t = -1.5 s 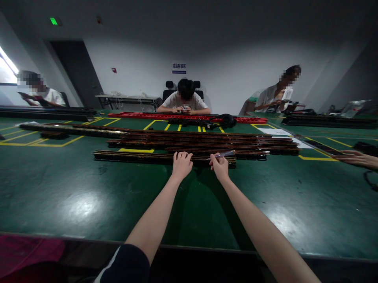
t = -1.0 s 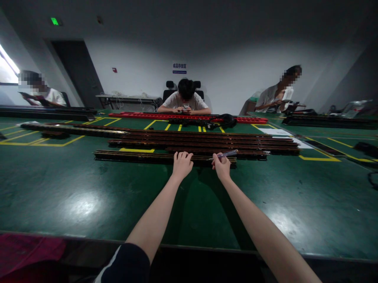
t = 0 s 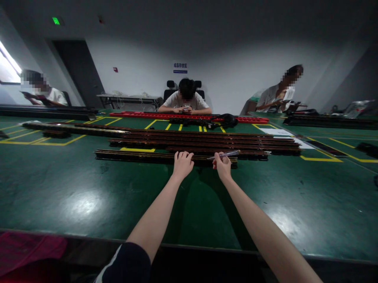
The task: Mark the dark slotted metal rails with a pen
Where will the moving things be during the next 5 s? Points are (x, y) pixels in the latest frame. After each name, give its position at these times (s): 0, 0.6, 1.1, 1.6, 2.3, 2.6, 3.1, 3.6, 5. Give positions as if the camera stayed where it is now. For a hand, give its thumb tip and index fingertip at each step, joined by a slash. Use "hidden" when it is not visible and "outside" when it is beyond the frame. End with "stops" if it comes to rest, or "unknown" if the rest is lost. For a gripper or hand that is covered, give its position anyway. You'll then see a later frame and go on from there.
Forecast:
long dark slotted metal rails: (167, 158) (167, 157) (164, 158) (163, 157) (162, 158) (161, 158) (161, 157) (157, 158) (157, 157)

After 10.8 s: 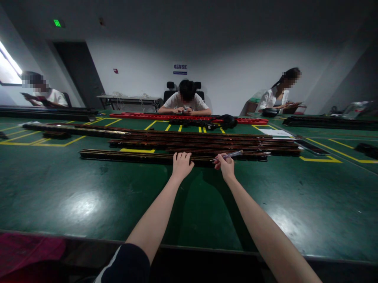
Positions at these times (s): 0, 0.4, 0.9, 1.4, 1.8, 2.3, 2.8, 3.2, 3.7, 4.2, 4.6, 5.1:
right hand: (216, 153)/(217, 158) (217, 153)/(217, 158) (213, 154)/(213, 159) (215, 153)/(215, 158) (221, 152)/(219, 159) (219, 154)/(219, 158) (218, 153)/(219, 159) (219, 153)/(219, 158) (221, 153)/(220, 158) (223, 154)/(221, 158) stops

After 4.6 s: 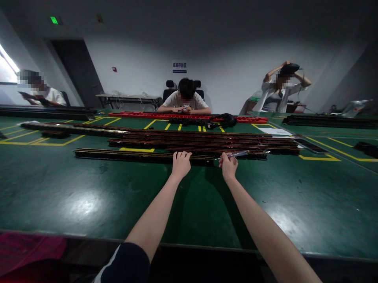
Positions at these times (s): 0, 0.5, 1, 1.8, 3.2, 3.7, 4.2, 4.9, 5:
long dark slotted metal rails: (145, 156) (145, 156) (147, 156) (157, 157) (174, 158) (183, 159) (184, 160) (197, 161) (201, 162)
grey marker pen: (234, 155) (236, 155) (221, 161) (208, 163) (214, 161) (214, 163) (213, 161) stops
left hand: (186, 160)/(192, 154) (186, 160)/(192, 154) (189, 160)/(194, 154) (192, 161)/(194, 155) (183, 160)/(184, 154) stops
right hand: (223, 153)/(222, 157) (225, 153)/(222, 157) (217, 153)/(215, 152) (201, 162)/(207, 160) (209, 164)/(211, 160) (214, 165)/(211, 160) (212, 163)/(211, 159) (214, 164)/(212, 159) (216, 164)/(213, 159)

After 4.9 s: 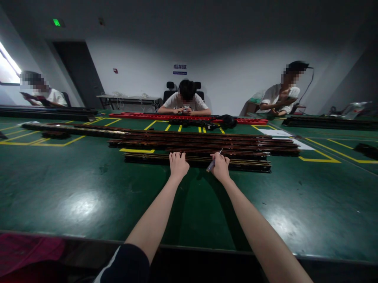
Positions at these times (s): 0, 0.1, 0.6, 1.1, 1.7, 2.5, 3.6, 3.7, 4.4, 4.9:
long dark slotted metal rails: (197, 162) (201, 163) (204, 163) (211, 163) (222, 164) (231, 164) (245, 165) (245, 165) stops
grey marker pen: (214, 162) (215, 161) (213, 162) (213, 163) (215, 162) (214, 162) (219, 162) (219, 162) (215, 148) (194, 147)
left hand: (183, 161)/(184, 154) (183, 161)/(185, 154) (184, 161)/(185, 154) (184, 161)/(185, 154) (184, 161)/(186, 154) (184, 161)/(185, 154) (184, 157)/(188, 154) (183, 155)/(187, 152) (174, 153)/(176, 163) (173, 153)/(175, 162)
right hand: (214, 166)/(212, 160) (216, 165)/(213, 160) (213, 166)/(212, 160) (211, 165)/(211, 161) (213, 165)/(213, 161) (213, 164)/(212, 160) (219, 165)/(216, 160) (219, 165)/(217, 160) (203, 143)/(200, 146) (184, 145)/(184, 152)

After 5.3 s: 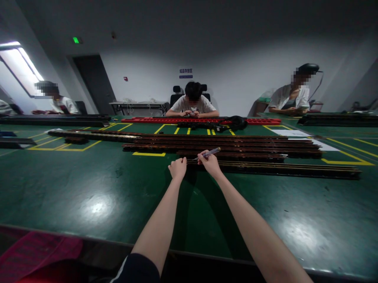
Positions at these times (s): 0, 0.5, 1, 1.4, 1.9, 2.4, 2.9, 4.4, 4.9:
right hand: (197, 154)/(199, 158) (194, 158)/(195, 160) (194, 159)/(193, 161) (196, 157)/(196, 160) (196, 158)/(195, 160) (197, 156)/(197, 160) (199, 157)/(199, 160) (205, 156)/(205, 159) (205, 156)/(205, 159)

